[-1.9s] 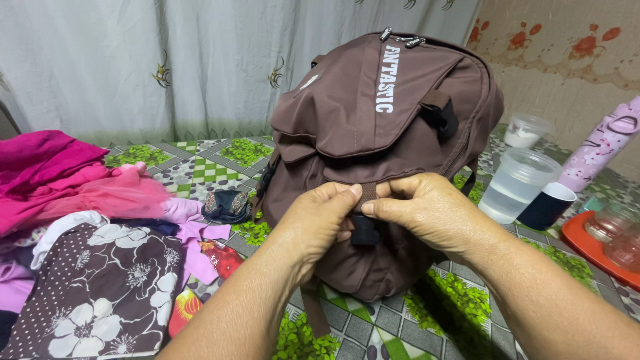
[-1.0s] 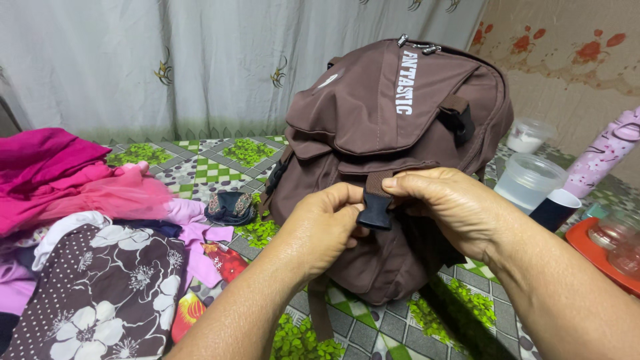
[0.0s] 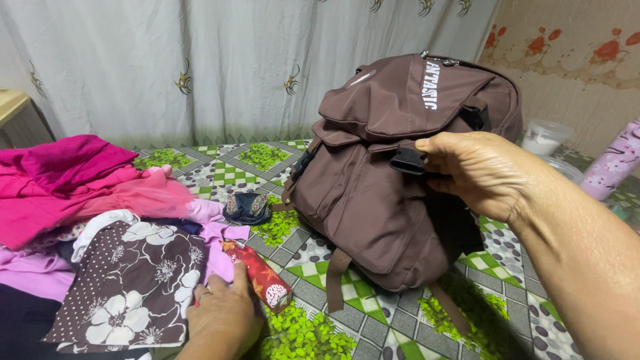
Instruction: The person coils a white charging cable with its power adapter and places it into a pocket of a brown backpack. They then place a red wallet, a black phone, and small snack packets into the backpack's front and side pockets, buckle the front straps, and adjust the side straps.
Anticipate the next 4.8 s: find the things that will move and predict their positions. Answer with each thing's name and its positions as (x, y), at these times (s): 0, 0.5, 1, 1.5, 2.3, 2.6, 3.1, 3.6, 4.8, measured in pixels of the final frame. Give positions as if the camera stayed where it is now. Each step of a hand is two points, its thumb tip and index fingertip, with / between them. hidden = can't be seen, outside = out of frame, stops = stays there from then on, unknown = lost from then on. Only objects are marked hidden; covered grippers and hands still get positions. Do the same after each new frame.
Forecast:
brown backpack: (405, 168) (403, 169) (384, 163) (377, 168) (383, 170) stops
red, green and yellow snack packet: (237, 284) (256, 263) (277, 239) (334, 235) (341, 227) (342, 218) (353, 218) (362, 207) (366, 205)
left hand: (254, 315)/(236, 264) (247, 322)/(222, 292) (275, 225)/(295, 220) (326, 248)/(339, 215) (329, 246)/(334, 214) (339, 228)/(337, 203) (346, 232)/(344, 202) (352, 221)/(348, 195) (356, 210)/(344, 193)
right hand: (419, 144)/(409, 148) (399, 164)/(392, 168) (375, 146)/(364, 154) (378, 137)/(366, 150) (391, 130)/(378, 143) (392, 131)/(380, 142) (394, 132)/(381, 143) (398, 131)/(385, 140) (395, 127)/(384, 138)

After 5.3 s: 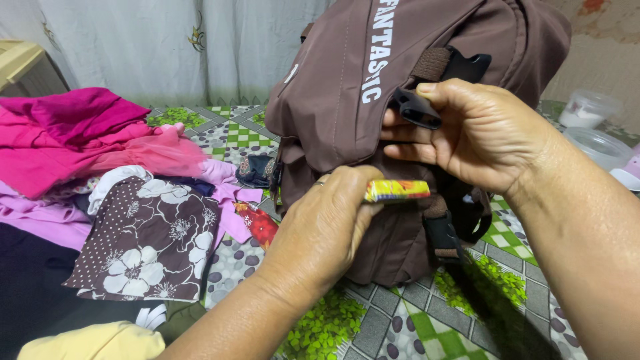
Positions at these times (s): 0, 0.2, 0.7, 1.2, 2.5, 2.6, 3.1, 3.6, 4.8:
brown backpack: (408, 130) (412, 129) (412, 129) (407, 125) (397, 130) (396, 128) (391, 131) (391, 132) (413, 121)
red, green and yellow snack packet: (397, 190) (393, 174) (397, 170) (387, 168) (369, 143) (368, 147) (362, 154) (363, 150) (419, 104)
left hand: (378, 205)/(373, 177) (377, 182)/(363, 161) (392, 159)/(385, 144) (387, 166)/(383, 157) (332, 200)/(325, 187) (333, 205)/(328, 195) (324, 211)/(329, 192) (332, 208)/(331, 196) (386, 152)/(389, 140)
right hand: (424, 85)/(406, 102) (421, 88)/(406, 101) (417, 115)/(415, 116) (382, 159)/(381, 131) (397, 121)/(402, 130) (394, 127)/(398, 134) (384, 141)/(391, 144) (391, 136)/(391, 140) (444, 99)/(449, 89)

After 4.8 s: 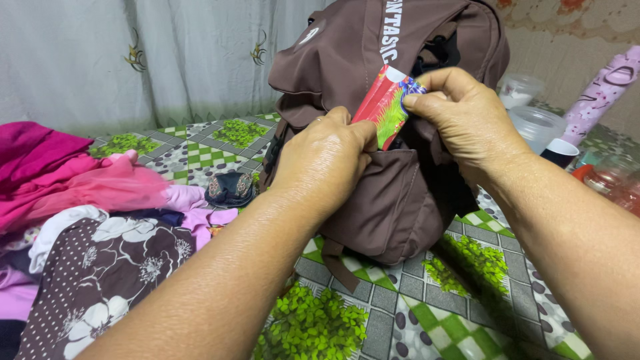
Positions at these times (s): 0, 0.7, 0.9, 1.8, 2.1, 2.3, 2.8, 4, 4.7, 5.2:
brown backpack: (385, 125) (399, 126) (405, 125) (404, 122) (402, 124) (400, 123) (394, 130) (399, 126) (403, 126) (405, 126)
red, green and yellow snack packet: (387, 107) (395, 111) (396, 118) hidden hidden hidden hidden hidden hidden hidden
left hand: (363, 159)/(364, 146) (359, 131)/(362, 125) (374, 129)/(371, 122) (381, 129)/(375, 123) (379, 137)/(373, 130) (378, 139)/(370, 132) (367, 148)/(366, 145) (369, 152)/(360, 147) (370, 151)/(359, 146) (358, 165)/(344, 139)
right hand: (410, 99)/(412, 89) (409, 109)/(403, 93) (403, 117)/(394, 107) (385, 154)/(389, 148) (379, 167)/(382, 159) (384, 166)/(380, 152) (375, 185)/(380, 171) (438, 82)/(440, 91) (420, 124)/(434, 133) (400, 165)/(406, 184)

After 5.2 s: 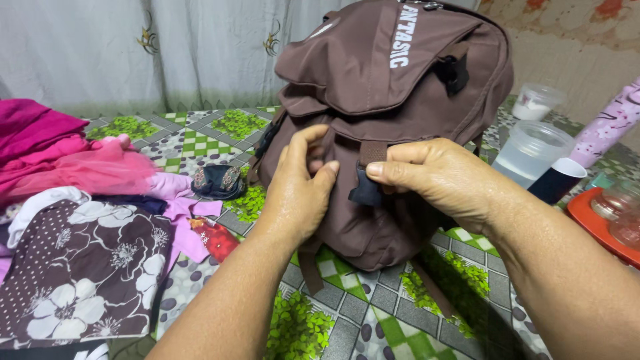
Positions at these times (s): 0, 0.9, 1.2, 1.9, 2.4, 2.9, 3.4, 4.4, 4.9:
left hand: (334, 167)/(323, 138) (300, 210)/(308, 219) (300, 212)/(313, 192) (320, 245)/(311, 246) (313, 227)/(317, 246) (313, 182)/(310, 207) (321, 204)/(327, 193) (335, 198)/(337, 209) (334, 187)/(348, 192)
right hand: (373, 171)/(379, 191) (363, 175)/(373, 197) (366, 172)/(370, 193) (365, 176)/(365, 195) (363, 175)/(364, 196) (366, 173)/(365, 191) (373, 167)/(368, 182) (362, 171)/(362, 191) (354, 180)/(361, 206)

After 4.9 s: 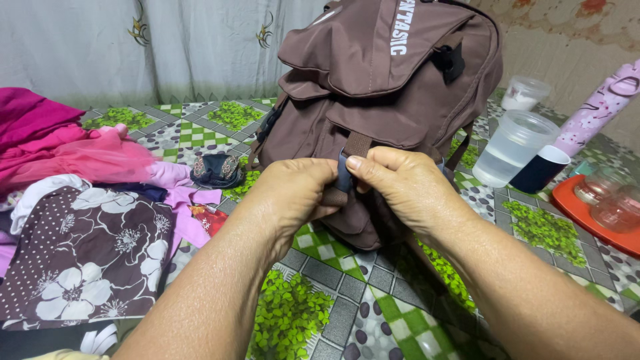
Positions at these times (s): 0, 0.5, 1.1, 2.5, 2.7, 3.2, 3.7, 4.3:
brown backpack: (380, 118) (379, 116) (382, 114) (381, 113) (380, 115) (382, 116) (385, 118) (361, 120)
left hand: (334, 170)/(348, 176) (335, 172)/(345, 173) (340, 196)/(354, 174) (324, 160)/(314, 170) (328, 137)/(318, 147) (335, 158)/(335, 175) (320, 174)/(321, 181) (286, 203)/(274, 214)
right hand: (354, 163)/(360, 188) (357, 154)/(359, 173) (349, 166)/(356, 186) (347, 166)/(358, 187) (346, 168)/(357, 188) (349, 168)/(360, 189) (363, 156)/(366, 176) (375, 177)/(377, 165)

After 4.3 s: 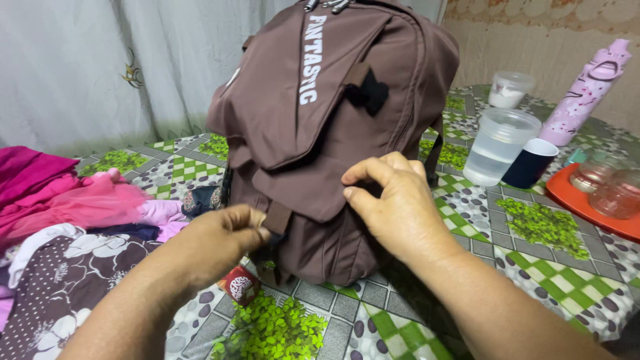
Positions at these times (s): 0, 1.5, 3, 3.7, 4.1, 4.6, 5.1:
brown backpack: (332, 140) (325, 136) (314, 143) (319, 143) (308, 152) (306, 159) (312, 163)
left hand: (270, 228)/(262, 240) (354, 178)/(292, 101) (414, 193)/(418, 164) (414, 241)/(370, 241) (410, 253)/(379, 249) (378, 250)/(362, 259) (389, 229)/(374, 227)
right hand: (351, 193)/(353, 181) (457, 140)/(447, 142) (428, 191)/(422, 196) (433, 198)/(424, 206) (431, 199)/(419, 206) (436, 196)/(427, 203) (414, 204)/(407, 210)

